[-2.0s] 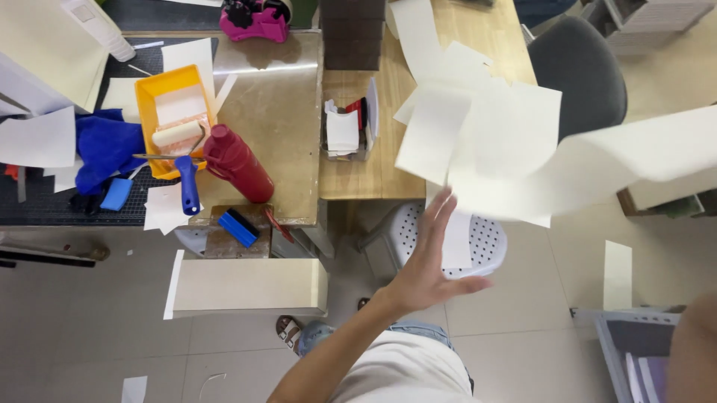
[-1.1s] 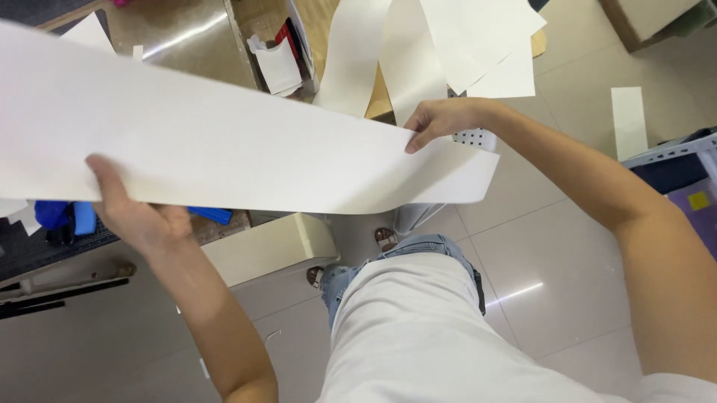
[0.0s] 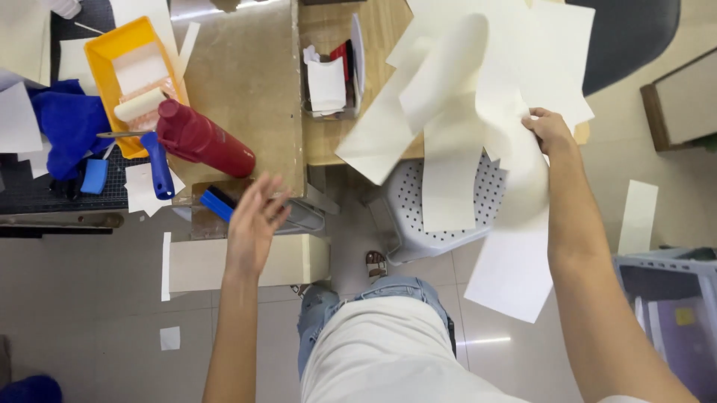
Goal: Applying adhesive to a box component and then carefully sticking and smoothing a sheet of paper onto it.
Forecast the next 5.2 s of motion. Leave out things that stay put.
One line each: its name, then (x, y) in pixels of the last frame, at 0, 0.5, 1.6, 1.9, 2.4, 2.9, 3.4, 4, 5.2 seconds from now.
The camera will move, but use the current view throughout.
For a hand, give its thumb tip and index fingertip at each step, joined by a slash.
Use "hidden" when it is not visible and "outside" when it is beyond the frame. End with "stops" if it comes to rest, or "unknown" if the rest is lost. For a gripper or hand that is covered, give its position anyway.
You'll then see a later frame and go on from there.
long white paper strip: (519, 190) outside (229, 169) stops
long white paper strip: (398, 112) (398, 112) (408, 20) outside (331, 126) (234, 280) (131, 340) (92, 319) (78, 313)
left hand: (258, 194)/(266, 174) (247, 272)/(255, 260) (274, 296)/(286, 283) (283, 296)/(290, 288) (309, 262)/(300, 222) (254, 272)/(268, 292) (215, 298)/(209, 300) (163, 291)/(162, 301) (145, 292)/(143, 289)
right hand: (521, 111)/(523, 104) outside (454, 31)/(447, 13) outside (442, 151)/(434, 151) (404, 204)/(403, 201) (348, 236)/(359, 240) (284, 221)/(283, 219) (282, 223)/(280, 223)

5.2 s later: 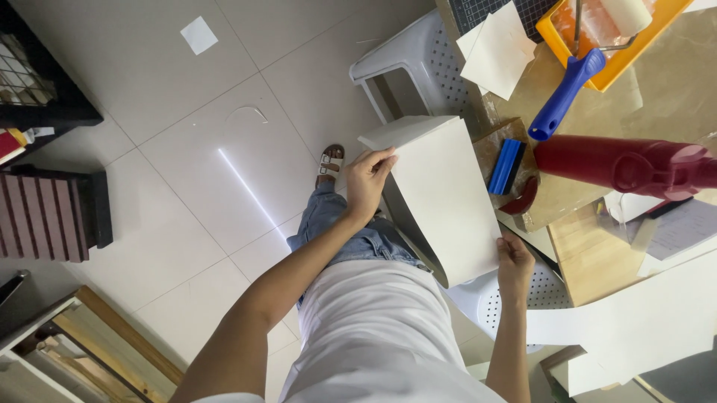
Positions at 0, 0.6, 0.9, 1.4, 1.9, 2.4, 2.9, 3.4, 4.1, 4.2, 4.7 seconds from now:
long white paper strip: (445, 201) (448, 209) (449, 204) (451, 201) (449, 202) (445, 199) (470, 223) (472, 227) (473, 229) (472, 229) (485, 229)
beige cardboard box component: (414, 207) (414, 207) (414, 207) (414, 207) (414, 207) (414, 207) (414, 207) (450, 226) (447, 221) (446, 221) (457, 224)
left hand: (396, 154)/(395, 146) (410, 176)/(409, 172) (411, 176)/(411, 173) (414, 177)/(413, 173) (414, 176)/(413, 172) (414, 178)/(411, 175) (414, 179)/(409, 176) (469, 152)/(453, 137) (413, 175)/(398, 152) (399, 183)/(394, 156) (454, 161)/(466, 147)
right hand: (502, 240)/(499, 236) (473, 161)/(477, 161) (471, 155)/(475, 157) (470, 153)/(474, 157) (471, 154)/(474, 157) (471, 154)/(473, 157) (464, 162)/(471, 155) (463, 165)/(464, 162) stops

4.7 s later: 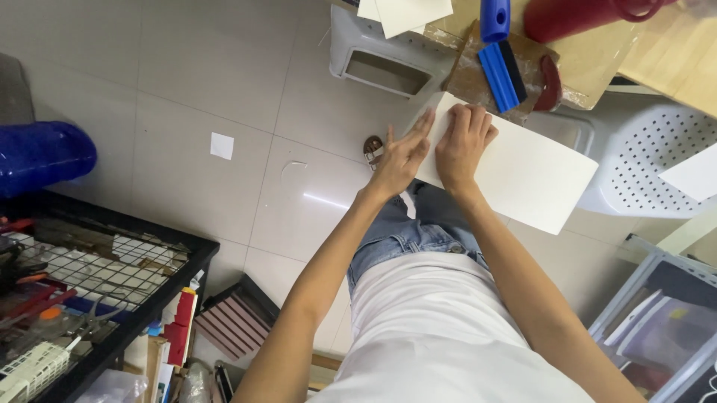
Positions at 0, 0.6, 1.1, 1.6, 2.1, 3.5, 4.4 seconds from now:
beige cardboard box component: (493, 168) (535, 177) (554, 170) (527, 148) (517, 143) (536, 145) (573, 189)
blue squeegee with black felt edge: (502, 76) (502, 76) (502, 76) (502, 76) (498, 54) (454, 103) (522, 203)
left hand: (428, 138)/(436, 108) (389, 180)/(393, 165) (388, 134)/(390, 143) (396, 112)/(387, 130) (424, 96)/(445, 110) (442, 92)/(458, 108) (460, 122)/(450, 101)
right hand: (457, 116)/(451, 115) (462, 118)/(456, 115) (486, 120)/(491, 113) (507, 122)/(520, 112) (504, 72)/(528, 34) (481, 126)/(499, 126) (522, 199)/(532, 208)

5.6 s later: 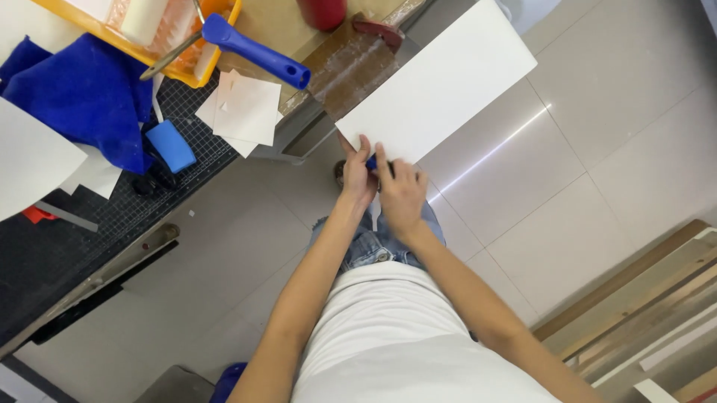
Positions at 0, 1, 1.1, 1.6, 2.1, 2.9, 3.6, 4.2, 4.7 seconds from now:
long white paper strip: (439, 87) (417, 90) (417, 91) (423, 94) (416, 113) (427, 101) (412, 112) (395, 115) (403, 113)
beige cardboard box component: (437, 90) (414, 93) (414, 93) (414, 101) (413, 114) (413, 111) (408, 117) (392, 119) (398, 118)
blue squeegee with black felt edge: (375, 163) (352, 149) (353, 150) (397, 97) (395, 83) (381, 103) (340, 146) (378, 160) (370, 148)
left hand: (362, 129)/(338, 123) (320, 137)/(333, 126) (320, 138)/(335, 127) (323, 136)/(346, 121) (370, 140)/(334, 140) (346, 141)/(335, 140) (314, 158)/(335, 140) (299, 158)/(325, 141) (306, 155)/(328, 139)
right hand: (386, 160)/(392, 138) (383, 139)/(392, 117) (390, 132)/(403, 111) (392, 107)/(405, 83) (397, 84)/(389, 75) (381, 115)/(373, 107) (350, 141)/(334, 133) (385, 150)/(372, 144) (379, 143)/(367, 137)

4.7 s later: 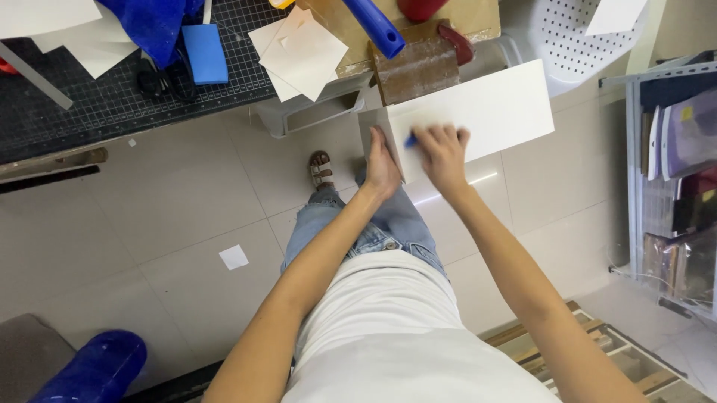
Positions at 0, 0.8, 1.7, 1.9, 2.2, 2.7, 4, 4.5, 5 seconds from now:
long white paper strip: (473, 118) (467, 122) (482, 112) (482, 109) (481, 112) (489, 112) (432, 127) (435, 128) (450, 125)
beige cardboard box component: (466, 121) (464, 124) (478, 113) (478, 114) (479, 114) (488, 114) (430, 129) (433, 129) (447, 127)
blue squeegee with black felt edge: (412, 140) (490, 94) (436, 104) (464, 122) (409, 164) (454, 145) (473, 82) (473, 82) (395, 153)
left hand: (370, 118)/(380, 114) (383, 113)/(379, 115) (395, 92)/(414, 106) (408, 101)/(403, 108) (416, 110)/(405, 110) (437, 109)/(417, 104) (395, 133)/(382, 127) (399, 136)/(382, 128) (406, 137)/(387, 127)
right hand: (420, 139)/(413, 128) (478, 106)/(493, 93) (434, 119)/(444, 103) (466, 134)/(481, 118) (418, 163)/(433, 149) (462, 148)/(473, 138) (468, 105)/(480, 79) (456, 104)/(460, 89) (405, 157)/(410, 140)

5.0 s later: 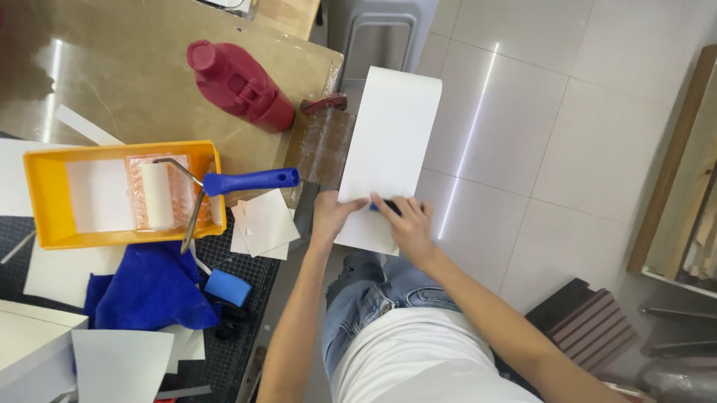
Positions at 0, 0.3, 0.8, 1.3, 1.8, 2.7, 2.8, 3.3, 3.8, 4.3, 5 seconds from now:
long white paper strip: (389, 157) (389, 160) (389, 161) (380, 180) (379, 185) (377, 198) (378, 197) (380, 194) (378, 191) (374, 197) (375, 203)
beige cardboard box component: (389, 160) (389, 163) (388, 164) (380, 183) (377, 194) (376, 201) (377, 200) (379, 197) (379, 193) (375, 199) (376, 204)
blue squeegee with black felt edge: (383, 206) (417, 112) (430, 146) (385, 173) (351, 195) (405, 136) (410, 136) (411, 174) (371, 130) (396, 145) (353, 168)
left hand: (374, 200)/(357, 207) (372, 201)/(356, 207) (375, 201)/(363, 202) (365, 226)/(352, 223) (354, 240)/(344, 236) stops
right hand: (392, 200)/(382, 189) (419, 131)/(415, 114) (425, 151)/(439, 133) (394, 181)/(385, 171) (361, 195)/(345, 184) (408, 149)/(404, 133) (409, 152)/(405, 136) (415, 171)/(407, 158) (379, 129)/(364, 126) (394, 137)/(379, 137) (354, 168)/(340, 166)

